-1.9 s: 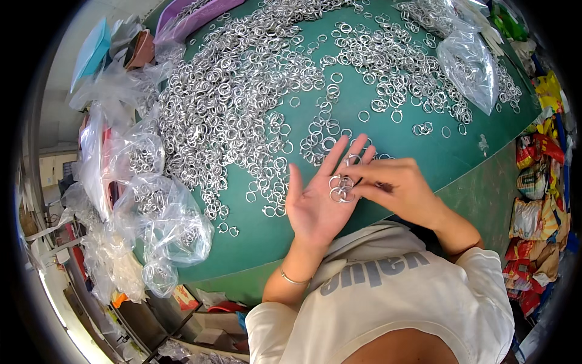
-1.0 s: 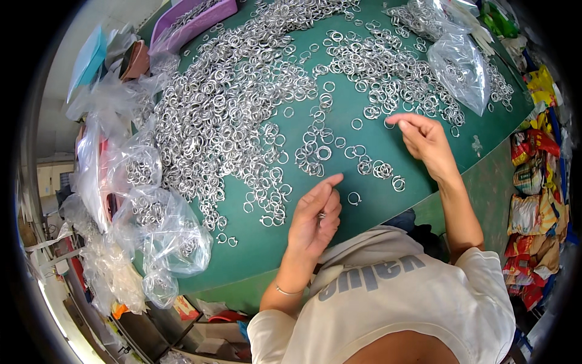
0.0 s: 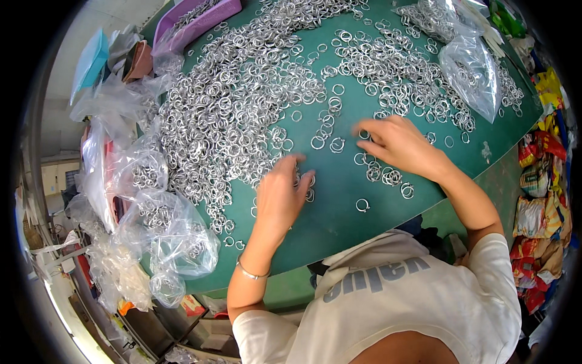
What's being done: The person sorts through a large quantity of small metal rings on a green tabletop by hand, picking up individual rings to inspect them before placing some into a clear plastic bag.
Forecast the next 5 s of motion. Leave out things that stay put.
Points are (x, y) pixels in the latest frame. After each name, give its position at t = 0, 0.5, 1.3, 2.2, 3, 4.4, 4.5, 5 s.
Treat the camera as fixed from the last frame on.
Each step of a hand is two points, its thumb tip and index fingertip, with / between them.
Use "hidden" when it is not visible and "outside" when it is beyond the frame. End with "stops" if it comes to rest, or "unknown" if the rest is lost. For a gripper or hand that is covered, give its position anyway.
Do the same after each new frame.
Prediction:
small bunch of silver rings: hidden hidden hidden (339, 197) (313, 197) (208, 287) (186, 296) hidden
small bunch of silver rings: hidden hidden (393, 136) (486, 116) hidden hidden hidden hidden
left hand: (312, 176)/(303, 160) (308, 156)/(304, 153) (308, 144)/(304, 133) (298, 166)/(339, 138) (307, 198)/(304, 155) (205, 293)/(193, 287) (177, 301)/(174, 296) (193, 265)/(187, 260)
right hand: (364, 146)/(360, 134) (383, 139)/(378, 125) (394, 103)/(370, 116) (488, 102)/(477, 87) (476, 81)/(474, 64) (382, 166)/(370, 145) (381, 168)/(368, 149) (402, 152)/(402, 109)

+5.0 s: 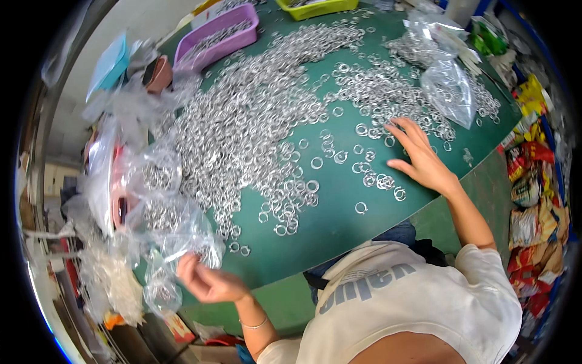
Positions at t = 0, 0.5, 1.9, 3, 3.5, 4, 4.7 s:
silver ring with knob: (361, 208) (361, 208) (361, 208) (361, 208) (361, 208) (361, 208) (373, 200)
plain silver ring: hidden hidden hidden hidden (337, 211) (337, 211) (343, 200)
left hand: (198, 263)/(192, 257) (289, 139)/(287, 118) (247, 143)/(237, 118) (323, 202)/(320, 182) (298, 208)/(295, 188) (331, 222)/(327, 200) (346, 209)/(344, 195)
right hand: (391, 165)/(389, 128) (329, 166)/(324, 139) (373, 136)/(375, 126) (346, 201)/(331, 179) (362, 177)/(353, 157) (377, 179)/(378, 166) (374, 199)/(367, 195)

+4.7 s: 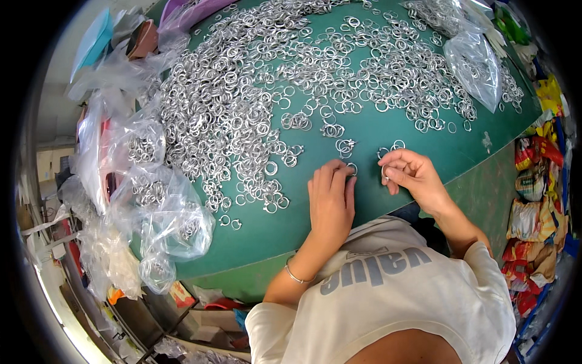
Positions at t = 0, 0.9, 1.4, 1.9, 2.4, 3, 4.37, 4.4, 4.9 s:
handful of silver rings: hidden hidden hidden hidden (361, 109) (335, 94) (334, 103) (333, 101) (313, 99)
silver ring with knob: (386, 173) (373, 154) hidden hidden hidden hidden hidden hidden hidden
plain silver ring: (351, 169) (319, 172) (325, 175) stops
left hand: (353, 180)/(352, 163) (325, 179)/(316, 167) (331, 183)/(320, 164) (323, 158)/(344, 161) (313, 123)/(299, 111) (287, 131)/(277, 124) (313, 150)/(309, 142) (313, 150)/(310, 143) (314, 144)/(307, 142)
right hand: (387, 172)/(379, 166) (379, 154)/(375, 152) (341, 119)/(338, 110) (348, 150)/(347, 140) (356, 105)/(349, 104) (315, 107)/(319, 107) (318, 110)/(318, 106) (318, 108)/(318, 104) (299, 107)/(303, 106)

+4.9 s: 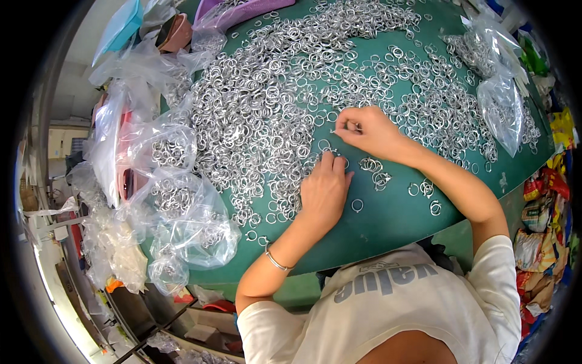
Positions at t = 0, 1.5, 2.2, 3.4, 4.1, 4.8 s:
left hand: (348, 171)/(342, 168) (329, 197)/(322, 181) (330, 204)/(324, 191) (323, 151)/(318, 149) (295, 178)/(300, 200) (310, 210)/(316, 205)
right hand: (339, 132)/(342, 132) (339, 163)/(334, 152) (379, 132)/(377, 118) (345, 151)/(340, 136) (385, 133)/(385, 128) (371, 150)/(373, 144)

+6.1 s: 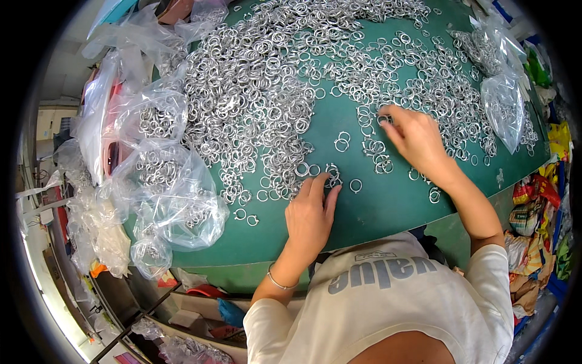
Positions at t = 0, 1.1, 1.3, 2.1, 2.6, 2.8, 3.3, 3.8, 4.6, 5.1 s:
handful of silver rings: (385, 119) (398, 122) (415, 141) (419, 122) (434, 139) (442, 135) (413, 172) (415, 168) (418, 161) (433, 162)
left hand: (336, 190)/(327, 176) (328, 194)/(324, 184) (334, 194)/(330, 184) (338, 195)/(336, 185) (345, 196)/(341, 186) (341, 196)/(340, 187) (369, 197)/(376, 187) (380, 194)/(390, 203) (356, 193)/(366, 186) (349, 198)/(358, 194)
right hand: (382, 129)/(383, 119) (399, 99)/(398, 112) (396, 122)/(392, 127) (405, 121)/(408, 112) (413, 136)/(412, 135) (422, 132)/(419, 129) (411, 178)/(416, 168) (390, 170)/(394, 159) (398, 165)/(403, 170) (374, 160)/(380, 147)

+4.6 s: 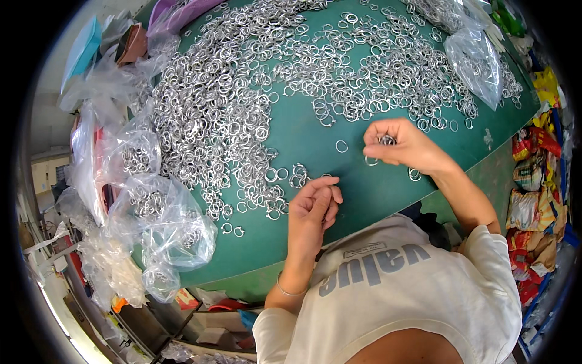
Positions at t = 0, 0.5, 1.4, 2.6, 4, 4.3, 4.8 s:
handful of silver rings: (387, 141) (403, 138) (435, 133) (435, 162) hidden (434, 134) (408, 133)
left hand: (328, 187)/(338, 179) (322, 194)/(332, 188) (346, 194)/(358, 187) (414, 174)/(419, 154) (398, 161)/(397, 145) (399, 153)/(393, 133) (383, 139)/(381, 131)
right hand: (365, 150)/(374, 154) (344, 150)/(347, 136) (416, 108)/(407, 115) (428, 136)/(414, 139) (416, 134)/(418, 125) (418, 128)/(416, 123) (393, 124)/(390, 129)

